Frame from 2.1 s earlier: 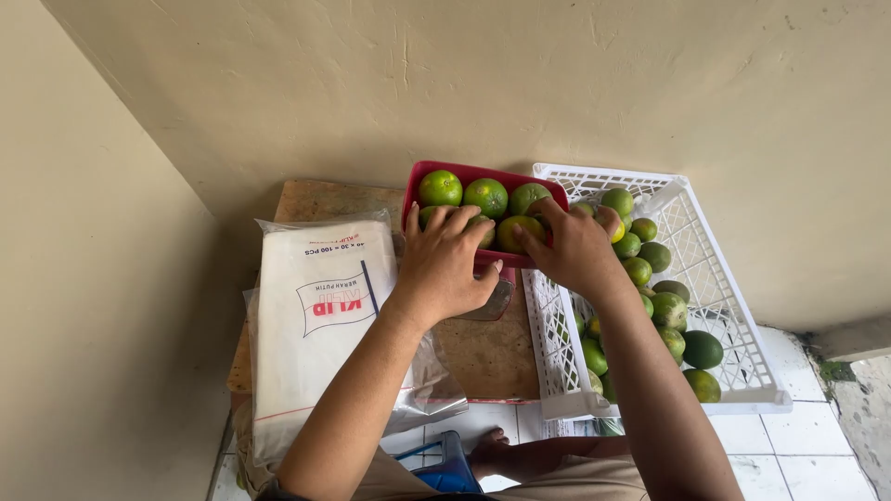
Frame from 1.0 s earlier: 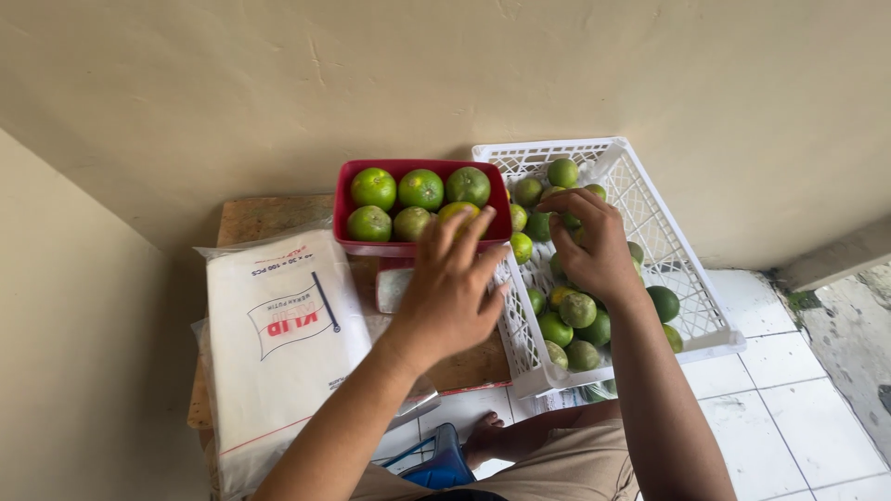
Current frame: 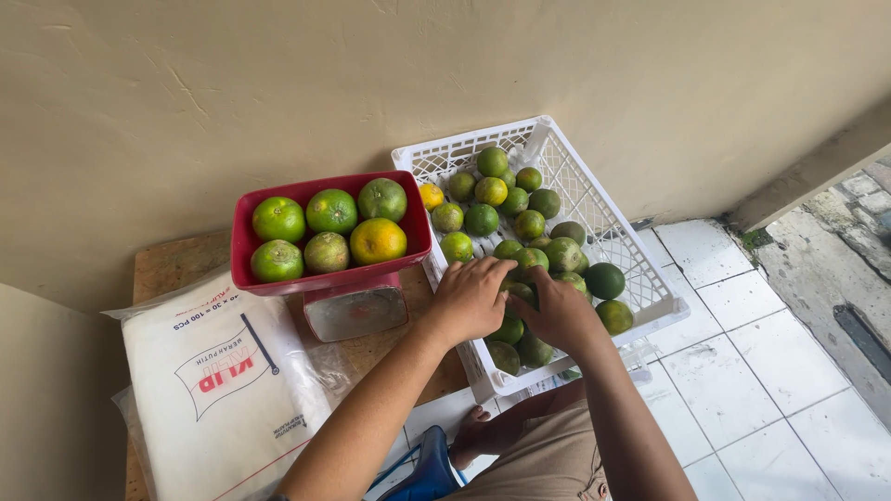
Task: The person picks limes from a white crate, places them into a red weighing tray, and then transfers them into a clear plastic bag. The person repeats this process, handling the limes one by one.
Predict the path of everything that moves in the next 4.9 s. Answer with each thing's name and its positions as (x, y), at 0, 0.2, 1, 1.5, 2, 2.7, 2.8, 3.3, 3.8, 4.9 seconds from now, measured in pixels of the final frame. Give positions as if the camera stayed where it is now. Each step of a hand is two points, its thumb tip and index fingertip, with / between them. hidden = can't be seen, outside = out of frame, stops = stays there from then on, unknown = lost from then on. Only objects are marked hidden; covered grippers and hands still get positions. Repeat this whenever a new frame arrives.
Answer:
green lime: (530, 262) (530, 262) (523, 267) (516, 264) (503, 256) (499, 246) stops
large glossy green lime: (507, 327) (507, 327) (507, 327) (507, 327) (507, 327) (507, 327) (507, 327) (509, 302) (552, 257) (574, 236)
left hand: (500, 294)/(513, 264) (498, 301)/(508, 246) (495, 275)/(511, 249) (531, 283)/(511, 237) (528, 265)/(497, 241) (525, 258)/(496, 219) (525, 257)/(495, 217) (522, 255)/(490, 215) (521, 256)/(487, 220) (525, 254)/(502, 217)
right hand: (512, 302)/(529, 281) (522, 281)/(521, 263) (524, 292)/(533, 248) (519, 268)/(528, 252) (534, 311)/(533, 297) (498, 327)/(525, 322) (494, 331)/(523, 321) (483, 323)/(518, 292) (574, 240)/(549, 229) (588, 238)/(593, 214)

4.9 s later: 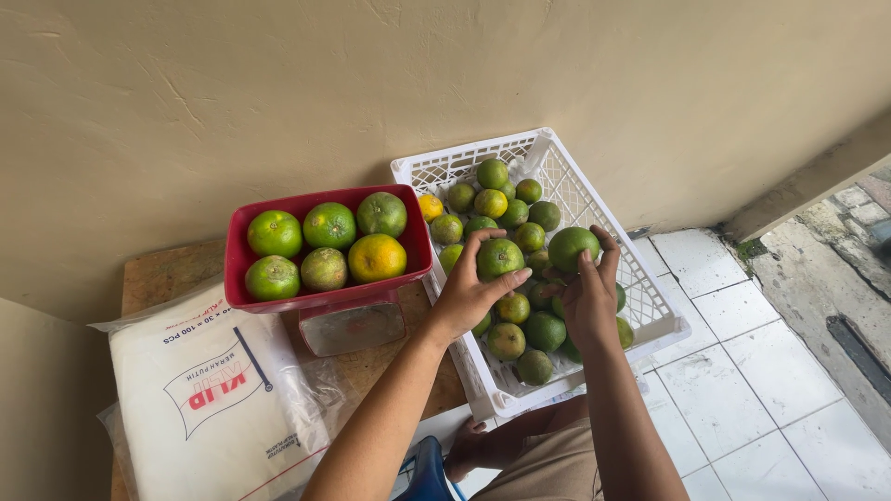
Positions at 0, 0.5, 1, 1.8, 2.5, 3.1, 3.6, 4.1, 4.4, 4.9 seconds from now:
green lime: (500, 260) (500, 259) (506, 260) (505, 261) (501, 265) (508, 275) (518, 275) (511, 279) (507, 281) (489, 307)
large glossy green lime: (574, 250) (551, 266) (552, 266) (556, 270) (547, 266) (560, 273) (566, 263) (564, 264) (555, 266) (500, 275)
left hand: (525, 271)/(502, 232) (523, 257)/(504, 235) (501, 250)/(507, 229) (509, 252)/(513, 230) (507, 261)/(506, 234) (502, 261)/(518, 245) (524, 276)/(527, 255) (510, 312)/(504, 289) (520, 302)/(518, 280) (480, 351)/(472, 284)
right hand: (588, 254)/(593, 229) (536, 273)/(559, 243) (560, 264)/(553, 236) (578, 254)/(558, 240) (567, 253)/(560, 238) (562, 258)/(559, 243) (589, 248)/(584, 234) (555, 258)/(574, 237) (527, 271)/(571, 239) (476, 299)/(505, 240)

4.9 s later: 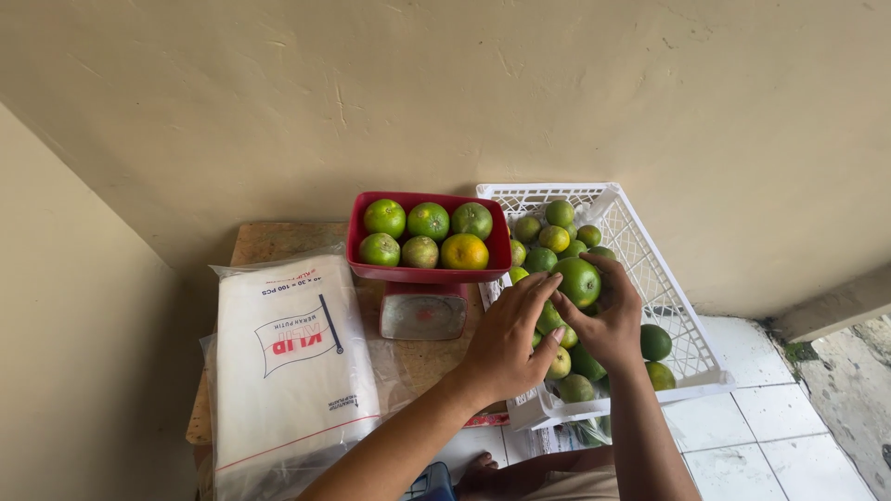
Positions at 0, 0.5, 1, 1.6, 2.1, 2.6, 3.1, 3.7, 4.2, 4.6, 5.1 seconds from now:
green lime: (548, 317) (548, 317) (548, 317) (548, 317) (548, 317) (548, 317) (548, 317) (575, 298) (577, 282) stops
large glossy green lime: (576, 283) (424, 217) (411, 216) stops
left hand: (559, 331)/(562, 275) (379, 239)/(388, 210) (394, 240)/(389, 209) (411, 237)/(403, 201) (419, 246)/(412, 213) (436, 275)/(449, 260) (541, 315)/(560, 306) (574, 288)/(568, 275) (593, 301)/(566, 264) (565, 277)/(572, 258) (588, 299)/(570, 264)
right hand: (553, 296)/(586, 254) (410, 242)/(424, 192) (417, 234)/(420, 197) (454, 234)/(455, 217) (481, 240)/(483, 227) (504, 242)/(505, 230) (555, 288)/(555, 269) (555, 318)/(569, 278) (570, 306)/(589, 265) (566, 308)/(589, 271) (566, 308)/(578, 265)

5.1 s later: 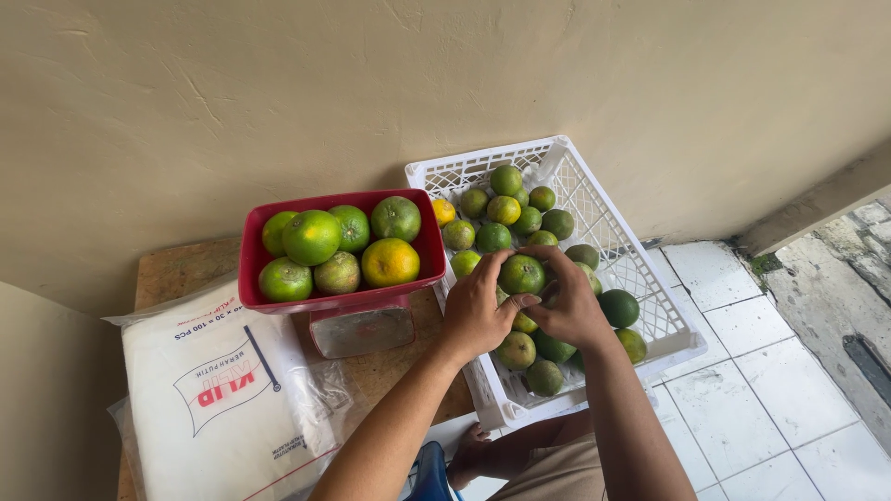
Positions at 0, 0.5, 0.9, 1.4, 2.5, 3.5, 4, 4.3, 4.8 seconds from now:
green lime: (522, 276) (527, 277) (528, 273) (520, 270) (523, 270) (529, 272) (530, 278) (534, 276) (540, 281)
left hand: (536, 293)/(513, 252) (544, 299)/(514, 256) (510, 270)/(520, 246) (526, 285)/(519, 242) (522, 287)/(520, 259) (540, 302)/(527, 258) (538, 300)/(523, 251) (536, 343)/(530, 297) (507, 369)/(508, 338)
right hand: (517, 301)/(524, 249) (520, 294)/(546, 256) (508, 296)/(526, 243) (532, 297)/(526, 248) (525, 277)/(524, 238) (543, 267)/(538, 247) (543, 268)/(540, 251) (556, 264)/(553, 247) (565, 264)/(546, 246)

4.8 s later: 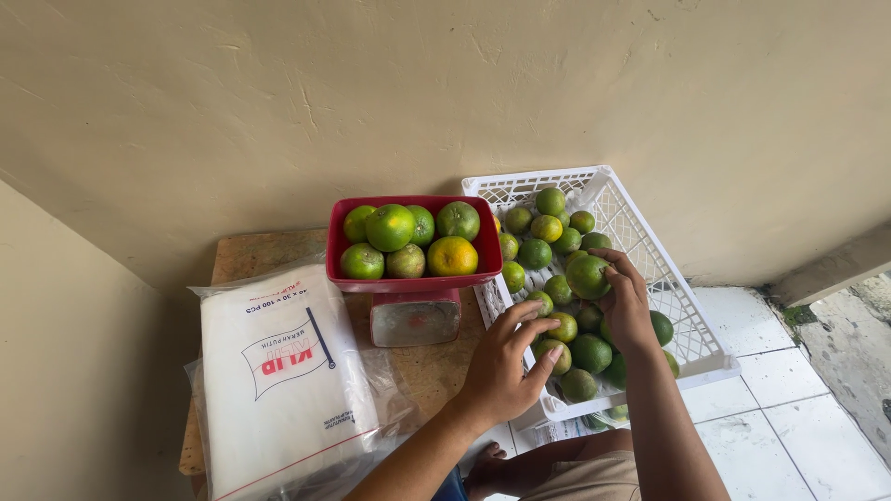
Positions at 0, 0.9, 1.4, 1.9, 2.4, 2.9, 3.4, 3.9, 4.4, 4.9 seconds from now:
green lime: (589, 277) (541, 267) (560, 315) (553, 342) (547, 369) stops
pale yellowish lime: (553, 356) (553, 356) (614, 275) (592, 281) (585, 279) (580, 275) (577, 278) (571, 276) (575, 276) (567, 286)
left hand: (557, 349)/(557, 324) (562, 274)/(530, 252) (570, 335)/(556, 296) (564, 340)/(557, 304) (579, 325)/(554, 259) (575, 289)/(573, 249) (575, 280)/(578, 245) (559, 266)/(577, 243) (578, 291)/(573, 252) (571, 309)/(564, 265)
right hand: (608, 270)/(589, 254) (539, 373)/(549, 325) (627, 272)/(614, 258) (572, 300)/(602, 259) (563, 297)/(594, 258) (610, 274)/(595, 265) (580, 289)/(590, 262) (593, 277)/(588, 266) (592, 278)/(588, 256) (567, 303)/(576, 261)

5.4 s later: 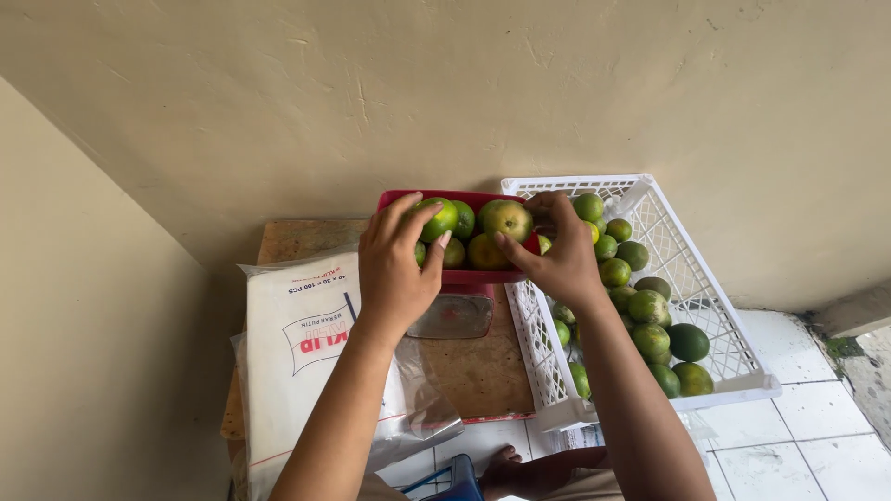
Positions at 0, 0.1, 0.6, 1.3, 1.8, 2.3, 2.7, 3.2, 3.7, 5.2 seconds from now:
pale yellowish lime: (507, 221) (490, 216) (479, 212) stops
pack of clear plastic bags: (323, 352) (323, 352) (323, 352) (323, 352) (323, 352) (323, 352) (323, 352) (323, 352) (313, 349) (308, 361)
left hand: (442, 236)/(438, 206) (433, 235)/(428, 203) (440, 243)/(430, 209) (430, 244)/(421, 212) (429, 249)/(420, 219) (369, 285)/(360, 258) (316, 407)/(301, 371) (299, 403)/(267, 371) (333, 375)/(314, 344) (366, 418)/(370, 408)
right hand: (497, 240)/(530, 205) (483, 231)/(509, 198) (471, 225)/(489, 193) (495, 225)/(508, 192) (485, 242)/(492, 206) (487, 251)/(488, 229) (354, 368)/(347, 347) (307, 397)/(303, 353) (310, 353)/(303, 322) (329, 378)/(322, 357)

